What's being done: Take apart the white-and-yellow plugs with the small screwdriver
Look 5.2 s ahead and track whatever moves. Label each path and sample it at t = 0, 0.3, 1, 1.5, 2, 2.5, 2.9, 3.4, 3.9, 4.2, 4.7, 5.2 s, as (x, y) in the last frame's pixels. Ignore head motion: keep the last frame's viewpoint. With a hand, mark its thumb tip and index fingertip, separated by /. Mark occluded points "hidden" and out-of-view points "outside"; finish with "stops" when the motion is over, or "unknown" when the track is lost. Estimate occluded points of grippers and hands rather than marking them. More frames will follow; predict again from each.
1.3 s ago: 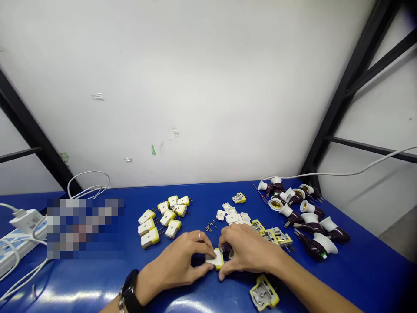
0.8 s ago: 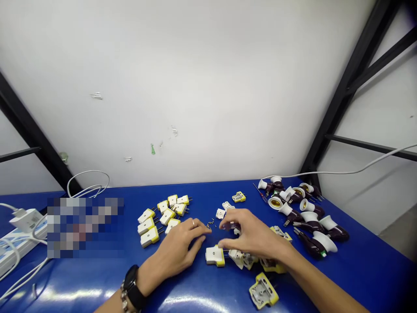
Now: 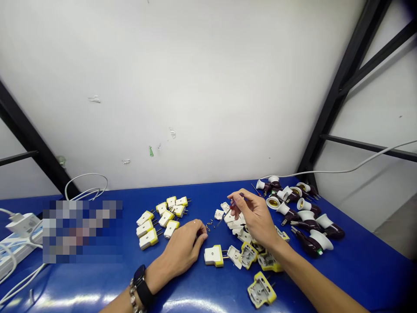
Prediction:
small purple screwdriver: (231, 207) (224, 208) (225, 208) (224, 222) (218, 227) (215, 231) (213, 231) (215, 229) (214, 230) (214, 230) (251, 192) (256, 211)
yellow plug body: (218, 256) (218, 256) (218, 256) (219, 255) (218, 256) (219, 257) (218, 256) (219, 254) (219, 253) (220, 253) (190, 213) (181, 210)
white plug cover: (210, 255) (210, 255) (210, 255) (212, 255) (212, 256) (212, 257) (211, 256) (212, 255) (212, 254) (214, 254) (184, 217) (176, 212)
small metal screw: (203, 231) (208, 220) (206, 221) (215, 243) hidden hidden hidden hidden hidden hidden hidden hidden
left hand: (205, 232)/(206, 237) (205, 224)/(208, 223) (204, 223)/(207, 220) (214, 245)/(217, 246) (209, 248)/(213, 250) (212, 249)/(216, 250) (211, 245)/(212, 253) (211, 244)/(214, 251) (211, 245)/(214, 252) (212, 248)/(214, 251) (189, 218)/(193, 216) (211, 249)/(224, 236)
right hand: (232, 193)/(226, 201) (233, 193)/(227, 200) (231, 196)/(226, 204) (222, 209)/(222, 220) (210, 226)/(214, 235) (212, 227)/(208, 223) (214, 228)/(205, 221) (211, 234)/(205, 221) (212, 231)/(207, 226) (210, 231)/(210, 229) (244, 191)/(241, 191) (247, 223)/(257, 222)

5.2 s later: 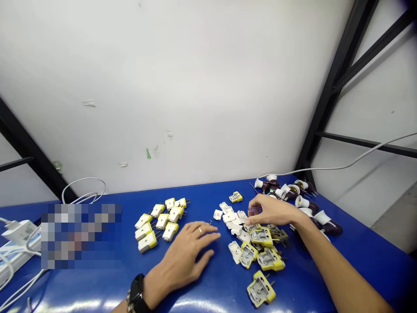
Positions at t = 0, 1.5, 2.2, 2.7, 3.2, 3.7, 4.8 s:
small purple screwdriver: (254, 210) (228, 243) (225, 237) (224, 239) (231, 232) (235, 205) (221, 208)
yellow plug body: (261, 236) (216, 248) stops
white plug cover: (235, 252) (202, 240) (211, 246) (212, 249) (209, 252) stops
left hand: (210, 250)/(222, 237) (200, 234)/(205, 233) (208, 253)/(212, 248) (210, 257)/(213, 254) (204, 239)/(210, 232) (198, 233)/(200, 238) (200, 221)/(196, 228)
right hand: (245, 223)/(255, 221) (221, 261)/(213, 240) (223, 261)/(212, 230) (222, 263)/(213, 236) (219, 252)/(215, 237) (228, 199)/(224, 205) (224, 203)/(221, 205)

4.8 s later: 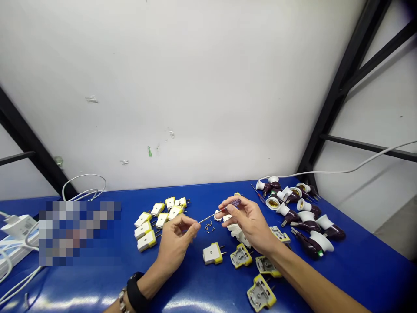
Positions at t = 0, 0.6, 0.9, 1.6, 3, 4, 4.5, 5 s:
small purple screwdriver: (223, 210) (225, 214) (223, 220) (218, 227) (212, 228) (248, 206) (259, 219) (240, 224)
yellow plug body: (217, 253) (217, 253) (217, 253) (217, 254) (216, 252) (192, 232) (182, 224) (182, 224)
white plug cover: (210, 254) (210, 254) (210, 254) (211, 255) (210, 255) (188, 236) (178, 228) (178, 228)
yellow plug body: (241, 256) (241, 256) (241, 256) (241, 256) (241, 256) (241, 256) (241, 256) (210, 248)
small metal screw: (198, 223) (208, 233) (213, 239) hidden hidden hidden hidden hidden
left hand: (201, 221)/(197, 229) (210, 236)/(208, 232) (207, 230)/(211, 228) (212, 242)/(213, 249) (207, 243)/(213, 249) (181, 230)/(183, 234) (226, 291)/(246, 270) (204, 254)/(206, 258)
right hand: (226, 204)/(222, 206) (225, 206)/(223, 211) (218, 216)/(219, 222) (209, 233)/(212, 231) (209, 231)/(207, 227) (239, 210)/(243, 212) (256, 238)/(258, 226) (234, 240)/(237, 227)

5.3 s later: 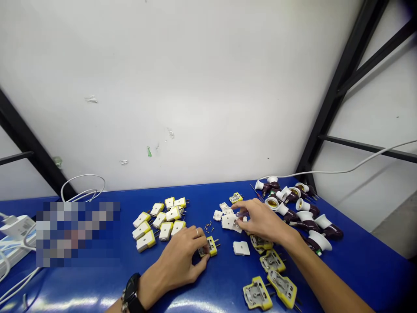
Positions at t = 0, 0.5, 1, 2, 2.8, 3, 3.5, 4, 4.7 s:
small purple screwdriver: (243, 214) (230, 228) (226, 232) (222, 239) (223, 244) (222, 245) (223, 246) (223, 241) (227, 213)
white plug cover: (238, 213) (213, 239) (209, 230) (208, 239) (206, 249) (206, 251) stops
left hand: (204, 253)/(208, 256) (209, 245)/(214, 229) (197, 230)/(201, 226) (210, 238)/(209, 226) (207, 258)/(209, 246) (209, 263)/(211, 250) (213, 268)/(212, 253) (212, 260)/(212, 250) (200, 236)/(202, 242)
right hand: (240, 219)/(231, 208) (214, 230)/(213, 234) (216, 232)/(213, 234) (214, 246)/(202, 231) (214, 268)/(216, 245) (212, 271)/(216, 246) (214, 270)/(217, 247) (215, 272)/(216, 245) (227, 202)/(222, 206)

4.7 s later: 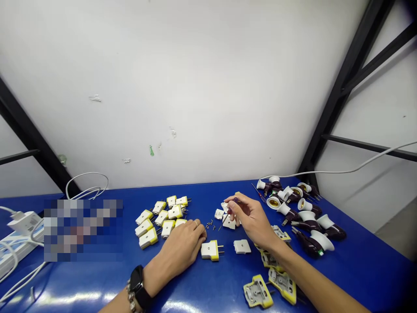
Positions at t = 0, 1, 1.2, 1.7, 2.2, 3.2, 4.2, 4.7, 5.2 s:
small purple screwdriver: (229, 212) (224, 212) (224, 215) (219, 222) (212, 224) stops
small metal screw: hidden (208, 225) (210, 228) (211, 241) hidden hidden hidden hidden hidden
left hand: (201, 234)/(203, 240) (205, 229)/(208, 228) (206, 233)/(209, 230) (210, 247)/(215, 248) (208, 243)/(210, 249) (210, 243)/(209, 246) (206, 241)/(211, 247) (207, 242)/(210, 249) (206, 241)/(211, 252)
right hand: (228, 200)/(224, 205) (228, 202)/(226, 208) (226, 205)/(225, 213) (213, 220)/(215, 227) (201, 225)/(212, 232) (204, 230)/(210, 229) (207, 229)/(205, 221) (209, 227)/(203, 224) (208, 227)/(208, 231)

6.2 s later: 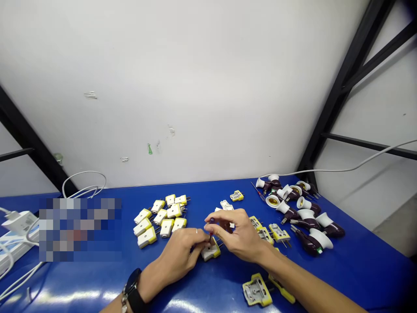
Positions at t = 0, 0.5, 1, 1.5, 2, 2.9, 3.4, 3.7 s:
small purple screwdriver: (211, 226) (212, 226) (249, 187) (246, 198) (254, 211) (233, 215) (227, 218) (226, 222)
yellow plug body: (215, 248) (216, 248) (212, 239) (173, 205) (171, 205) (165, 204) stops
white plug cover: (208, 251) (209, 252) (205, 240) (168, 209) (166, 210) (161, 211) stops
yellow plug body: hidden hidden (253, 226) (253, 226) (252, 225) (219, 254) stops
white plug cover: hidden hidden (228, 220) (228, 220) (228, 220) (227, 220) (219, 225) (210, 233)
left hand: (205, 240)/(211, 251) (205, 241)/(210, 250) (204, 243)/(212, 234) (174, 208)/(176, 203) (188, 216)/(193, 211) (213, 249)/(217, 250) (208, 242)/(214, 227) (207, 240)/(213, 227)
right hand: (206, 225)/(204, 226) (205, 226)/(206, 231) (239, 182)/(234, 184) (239, 200)/(245, 200) (253, 226)/(255, 217) (229, 220)/(229, 212) (220, 225)/(221, 224) (214, 242)/(213, 229)

